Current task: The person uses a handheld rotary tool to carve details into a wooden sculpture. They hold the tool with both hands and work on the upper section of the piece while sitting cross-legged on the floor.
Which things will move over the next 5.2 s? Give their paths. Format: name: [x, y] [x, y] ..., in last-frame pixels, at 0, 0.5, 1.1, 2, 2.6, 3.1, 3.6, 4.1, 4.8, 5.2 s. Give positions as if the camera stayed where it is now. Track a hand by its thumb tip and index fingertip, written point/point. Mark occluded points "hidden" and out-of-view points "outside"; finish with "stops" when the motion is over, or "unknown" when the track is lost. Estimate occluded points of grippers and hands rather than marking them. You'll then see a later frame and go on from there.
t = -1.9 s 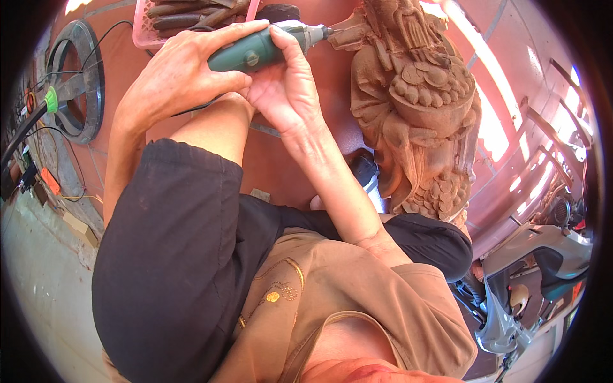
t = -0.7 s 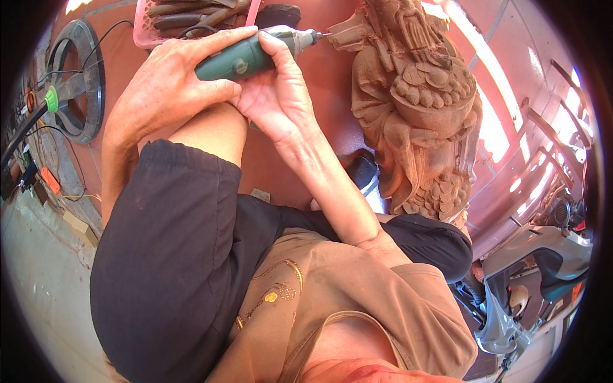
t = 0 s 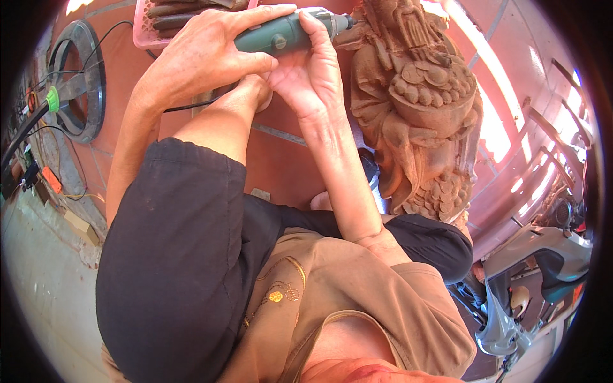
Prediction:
green and gray rotary tool: [289, 33] [278, 39] [263, 48] [247, 64] [281, 62] [278, 61] [262, 67] [257, 68] stops
left hand: [264, 63]/[292, 10] [251, 68]/[277, 15] [237, 76]/[261, 22] [220, 99]/[244, 38] [255, 87]/[280, 37] [251, 92]/[273, 37] [237, 101]/[260, 44] [232, 101]/[255, 46] stops
right hand: [304, 18]/[297, 10] [295, 22]/[275, 15] [277, 30]/[258, 26] [257, 44]/[240, 42] [296, 44]/[278, 37] [290, 44]/[273, 40] [273, 49]/[258, 45] [270, 51]/[253, 49] stops

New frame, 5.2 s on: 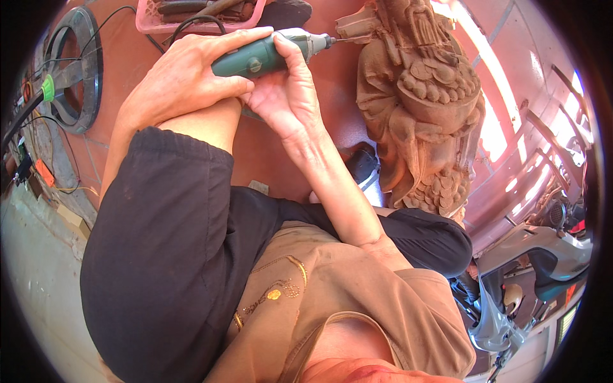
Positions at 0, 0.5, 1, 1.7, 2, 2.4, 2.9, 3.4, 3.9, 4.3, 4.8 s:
left hand: [241, 83]/[269, 29] [238, 85]/[263, 31] [237, 82]/[258, 27] [236, 83]/[259, 26] [237, 86]/[260, 30] [238, 85]/[264, 30] [236, 84]/[259, 29] [233, 84]/[256, 29] [237, 82]/[258, 26] [235, 83]/[259, 27] [238, 83]/[262, 30]
right hand: [282, 38]/[263, 34] [277, 38]/[258, 34] [272, 33]/[251, 30] [273, 33]/[250, 28] [275, 36]/[256, 32] [277, 38]/[260, 34] [272, 35]/[253, 32] [270, 35]/[251, 32] [271, 33]/[251, 28] [271, 36]/[251, 31] [279, 36]/[257, 32]

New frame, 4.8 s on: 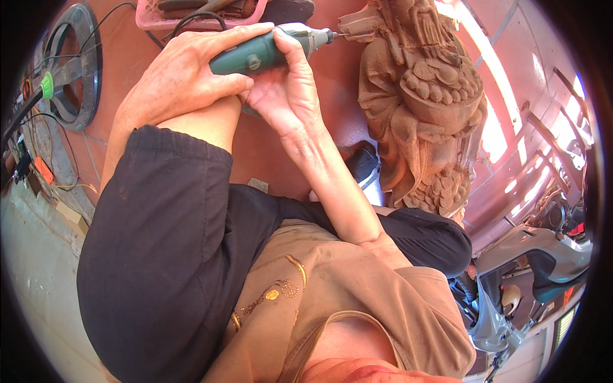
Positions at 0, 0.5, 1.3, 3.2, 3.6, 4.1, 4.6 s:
green and gray rotary tool: [265, 51] [264, 47] [265, 52] [291, 45] [303, 41] [299, 43] [296, 44]
left hand: [240, 81]/[265, 26] [239, 80]/[262, 22] [240, 82]/[266, 27] [263, 71]/[293, 19] [275, 65]/[306, 16] [273, 67]/[305, 19] [271, 68]/[300, 20]
right hand: [282, 33]/[260, 29] [278, 27]/[254, 24] [281, 34]/[261, 30] [309, 28]/[289, 20] unknown

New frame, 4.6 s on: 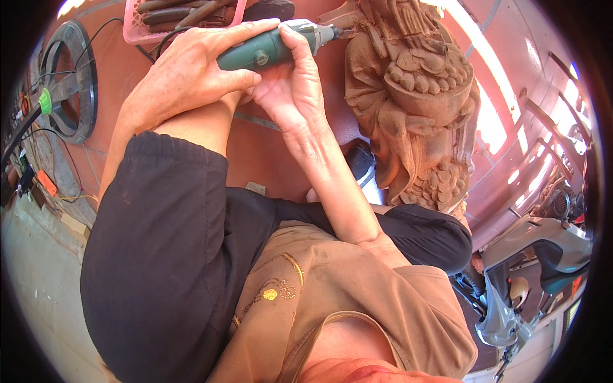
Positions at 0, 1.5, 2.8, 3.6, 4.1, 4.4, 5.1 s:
green and gray rotary tool: [272, 47] [279, 43] [284, 41] [279, 45] [281, 54] [282, 52] [299, 39]
left hand: [249, 73]/[273, 23] [255, 70]/[285, 19] [258, 65]/[288, 16] [254, 70]/[281, 21] [246, 85]/[281, 28] [250, 82]/[284, 23] [270, 62]/[307, 10]
right hand: [288, 29]/[272, 24] [298, 27]/[277, 19] [303, 24]/[282, 16] [297, 27]/[276, 19] [296, 35]/[275, 27] [299, 34]/[278, 26] [323, 24]/[294, 13]

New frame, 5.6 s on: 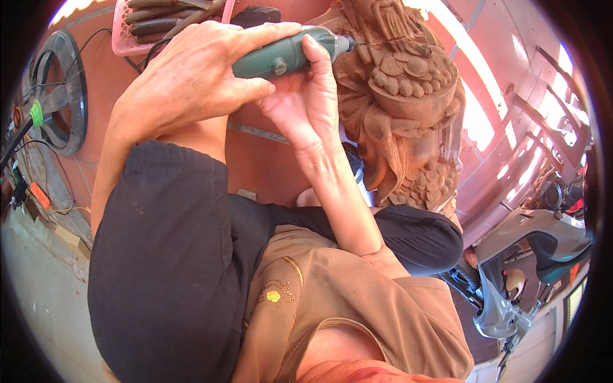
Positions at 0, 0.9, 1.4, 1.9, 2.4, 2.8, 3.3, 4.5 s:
green and gray rotary tool: [288, 55] [283, 56] [288, 60] [291, 69] [285, 73] [287, 72] [275, 72] [269, 67]
left hand: [248, 85]/[284, 27] [242, 85]/[285, 26] [248, 90]/[296, 32] [250, 97]/[301, 42] [248, 104]/[296, 45] [256, 95]/[299, 45] [248, 96]/[288, 45] [244, 95]/[276, 40]
right hand: [311, 40]/[283, 30] [308, 38]/[280, 28] [312, 43]/[286, 34] [317, 53]/[292, 40] [308, 56]/[279, 45] [312, 54]/[285, 43] [298, 55]/[271, 45] [287, 50]/[264, 41]

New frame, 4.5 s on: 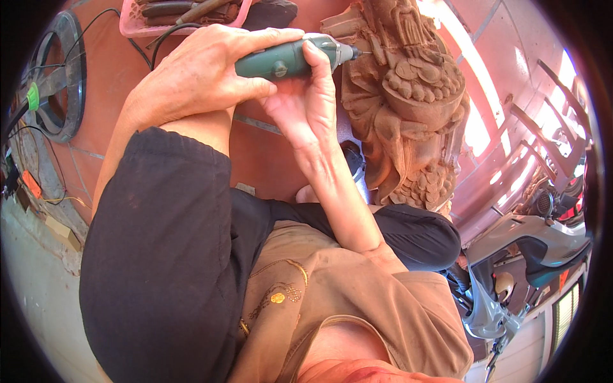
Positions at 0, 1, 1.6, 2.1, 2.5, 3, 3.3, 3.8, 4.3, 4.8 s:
green and gray rotary tool: [290, 59] [288, 51] [291, 59] [292, 65] [304, 66] [304, 67] [305, 66] [301, 69] [298, 73] [300, 75]
left hand: [263, 85]/[301, 34] [257, 78]/[291, 25] [265, 83]/[303, 33] [264, 88]/[304, 40] [271, 87]/[316, 39] [274, 90]/[316, 42] [270, 89]/[319, 41] [279, 92]/[315, 49] [268, 96]/[309, 50] [268, 94]/[309, 50]
right hand: [311, 44]/[285, 34] [308, 35]/[285, 28] [311, 44]/[288, 35] [312, 51]/[288, 41] [328, 53]/[305, 40] [328, 55]/[303, 41] [328, 54]/[306, 43] [324, 57]/[303, 43] [320, 59]/[302, 50] [322, 62]/[302, 52]

